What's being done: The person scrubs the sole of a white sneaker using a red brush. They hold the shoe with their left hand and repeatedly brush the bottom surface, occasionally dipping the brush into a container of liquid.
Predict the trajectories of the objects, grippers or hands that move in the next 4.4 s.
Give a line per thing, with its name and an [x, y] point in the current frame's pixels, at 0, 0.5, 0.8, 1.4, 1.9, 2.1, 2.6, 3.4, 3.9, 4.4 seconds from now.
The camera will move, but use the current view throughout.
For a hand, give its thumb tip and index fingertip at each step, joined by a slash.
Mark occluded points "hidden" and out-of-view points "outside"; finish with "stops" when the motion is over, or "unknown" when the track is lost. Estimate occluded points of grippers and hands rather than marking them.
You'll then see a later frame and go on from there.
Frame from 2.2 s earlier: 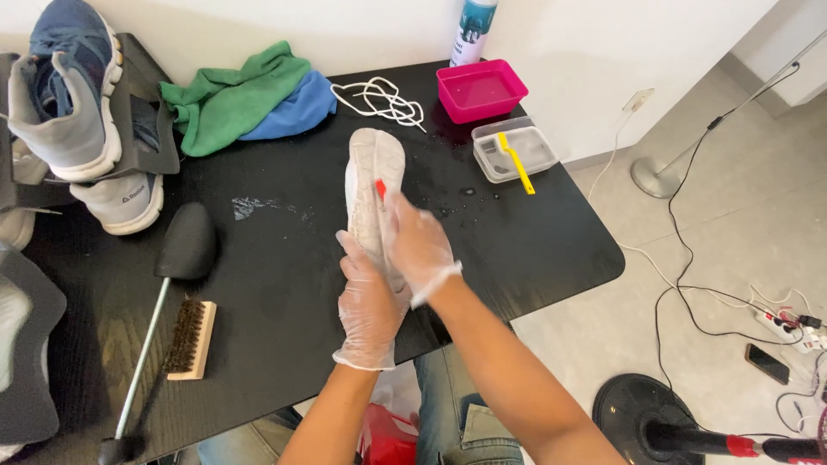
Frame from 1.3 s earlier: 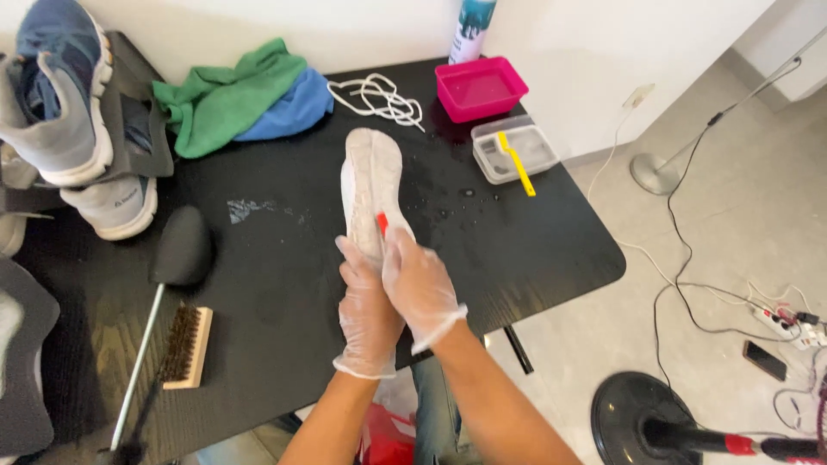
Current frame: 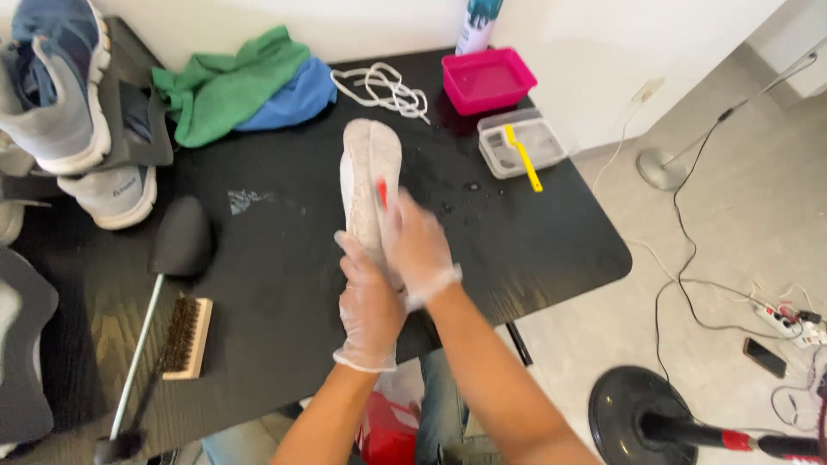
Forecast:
red brush: [384, 199] [380, 173] [397, 219] [448, 240] [467, 262] [473, 265] [481, 266] [575, 196] [564, 147] [554, 151]
left hand: [391, 288]/[341, 235] [411, 280]/[340, 236] [406, 279]/[341, 236] [416, 277]/[335, 236] [415, 276]/[333, 236] stops
right hand: [391, 210]/[387, 210] [389, 190]/[382, 182] [404, 230]/[396, 222] [446, 231]/[436, 226] [472, 223]/[464, 261] [480, 226]/[471, 266] [485, 230]/[478, 268] [573, 194]/[572, 164] [575, 160]/[564, 150] [565, 157]/[551, 157]

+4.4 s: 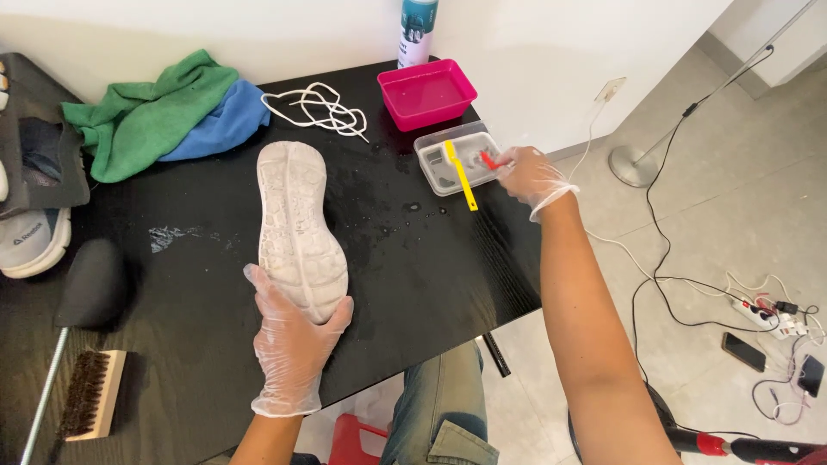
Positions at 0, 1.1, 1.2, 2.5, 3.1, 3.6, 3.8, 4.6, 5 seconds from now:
red brush: [494, 165] [481, 125] [458, 103] [501, 140] [325, 253] [319, 259] [302, 205] [291, 208] [300, 219]
left hand: [347, 300]/[249, 270] [347, 299]/[251, 269] [348, 300]/[251, 270] [347, 298]/[252, 267] [354, 307]/[259, 265] [342, 302]/[269, 264] [345, 308]/[267, 265] [317, 305]/[254, 261] [331, 301]/[260, 264]
right hand: [504, 171]/[493, 170] [496, 132]/[485, 129] [474, 108]/[460, 104] [509, 151]/[502, 144] [338, 272]/[335, 263] [331, 281]/[333, 270] [316, 228]/[313, 216] [298, 223]/[296, 216] [310, 234]/[310, 226]

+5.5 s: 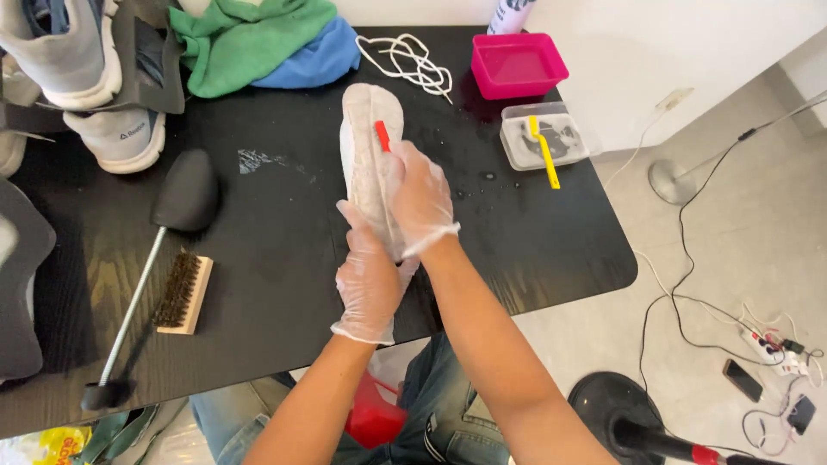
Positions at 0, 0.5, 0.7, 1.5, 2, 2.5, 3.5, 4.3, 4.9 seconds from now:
white sneaker: [371, 169] [371, 172] [377, 170] [368, 168] [365, 158] [363, 152] [363, 164] [369, 182] [372, 182]
red brush: [385, 143] [384, 151] [399, 199] [404, 212] [404, 199] [380, 133] [408, 178] [416, 225] [415, 245]
left hand: [410, 260]/[345, 202] [400, 254]/[346, 204] [399, 251]/[348, 205] [419, 252]/[332, 201] [408, 218]/[326, 180] [377, 216]/[326, 179] [379, 246]/[304, 169] [361, 196]/[345, 193] [376, 166]/[365, 175]
right hand: [396, 164]/[393, 155] [395, 174]/[391, 171] [410, 217]/[406, 219] [419, 239]/[407, 206] [417, 219]/[409, 201] [396, 149]/[388, 144] [419, 190]/[414, 179] [427, 242]/[413, 235] [422, 258]/[416, 285]

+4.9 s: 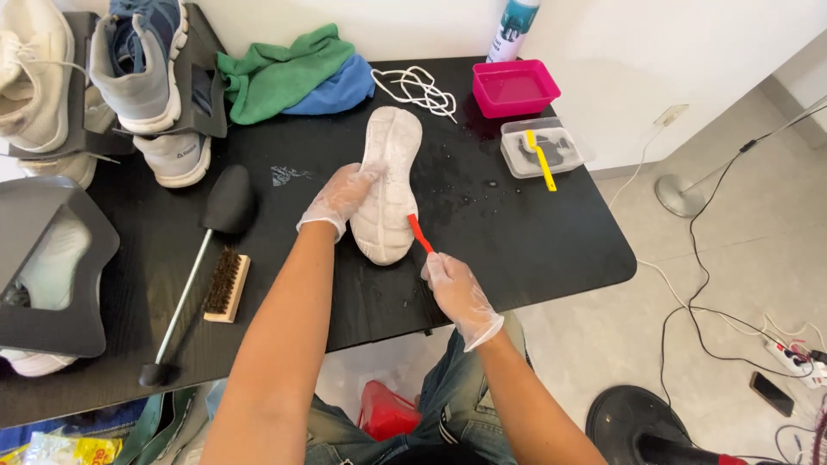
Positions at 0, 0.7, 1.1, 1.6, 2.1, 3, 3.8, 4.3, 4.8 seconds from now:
white sneaker: [386, 185] [384, 177] [382, 175] [380, 173] [381, 171] [372, 170] stops
red brush: [425, 244] [424, 222] [424, 235] [423, 225] [411, 195] [393, 172] [402, 206] [390, 147] [379, 104]
left hand: [389, 169]/[380, 181] [383, 178]/[382, 168] [376, 180]/[369, 174] [370, 174]/[364, 173] [375, 173]/[369, 169] [391, 174]/[380, 171] [373, 170]/[346, 159] [359, 181]/[340, 136] [363, 178]/[342, 141]
right hand: [432, 255]/[428, 281] [424, 229]/[435, 237] [427, 246]/[428, 261] [430, 234]/[426, 256] [419, 203]/[412, 226] [395, 187]/[400, 208] [405, 217]/[411, 234] [400, 163]/[392, 150] [394, 117]/[387, 118]

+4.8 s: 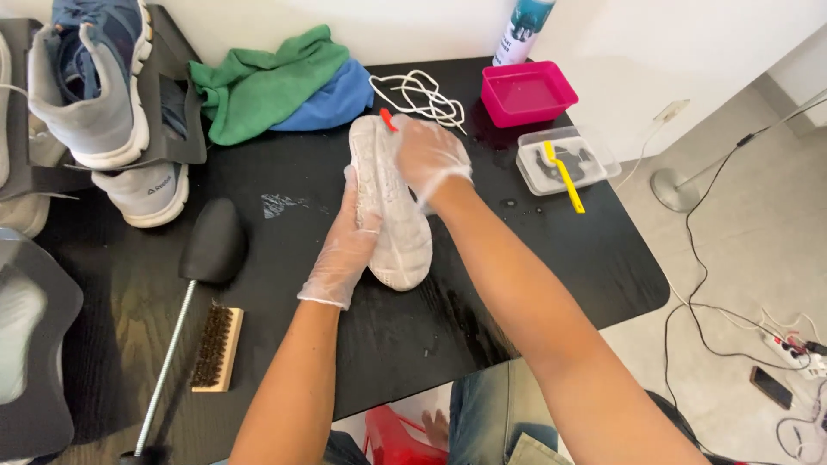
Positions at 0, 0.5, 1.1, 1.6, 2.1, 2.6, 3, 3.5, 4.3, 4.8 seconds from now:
white sneaker: [389, 204] [396, 208] [394, 207] [396, 208] [406, 234] [413, 276] [409, 277] [401, 262] [406, 268] [409, 280]
red brush: [390, 124] [389, 113] [395, 112] [429, 211] [503, 254] [559, 287] [465, 311] [430, 276] [439, 287] [432, 312]
left hand: [377, 212]/[350, 168] [384, 223]/[358, 177] [386, 220]/[359, 175] [380, 221]/[360, 173] [387, 237]/[380, 189] [389, 290]/[376, 239] [386, 279]/[383, 236] [381, 270]/[383, 233] [383, 265]/[376, 227] [385, 266]/[382, 230]
right hand: [409, 139]/[398, 139] [407, 139]/[406, 149] [413, 142]/[409, 149] [443, 232]/[420, 196] [491, 251]/[474, 253] [544, 263]/[524, 300] [445, 384]/[466, 370] [391, 333]/[427, 329] [406, 352]/[429, 345] [398, 364]/[429, 369]

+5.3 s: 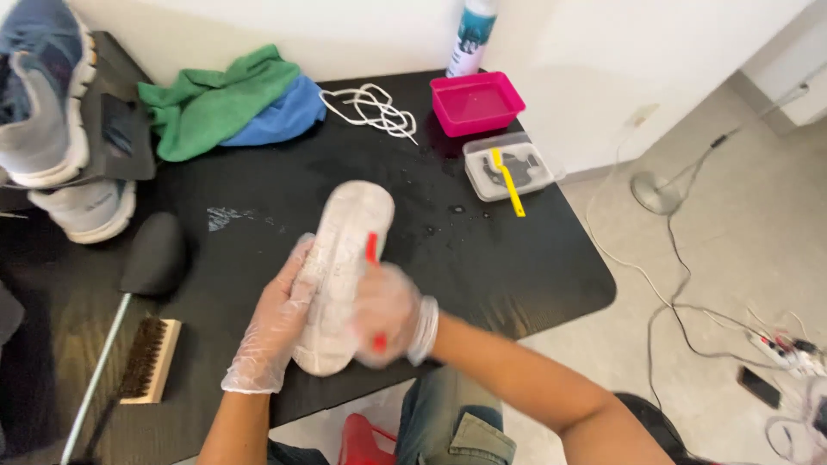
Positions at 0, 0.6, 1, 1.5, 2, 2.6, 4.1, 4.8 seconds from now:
white sneaker: [341, 276] [339, 286] [336, 335] [340, 387] [320, 337] [355, 249] [366, 240] [369, 238]
red brush: [375, 284] [413, 260] [400, 274] [390, 325] [386, 274] [389, 222] [389, 211] [375, 246]
left hand: [312, 268]/[314, 238] [310, 275]/[310, 247] [301, 339]/[287, 294] [302, 406]/[293, 352] [286, 345]/[283, 298] [327, 246]/[322, 211] [339, 244]/[332, 206] [343, 243]/[335, 205]
right hand: [349, 334]/[369, 336] [387, 287]/[417, 305] [392, 290]/[418, 307] [382, 343]/[407, 357] [407, 314]/[415, 336] [367, 247]/[391, 262] [373, 232]/[386, 242] [356, 280]/[368, 284]

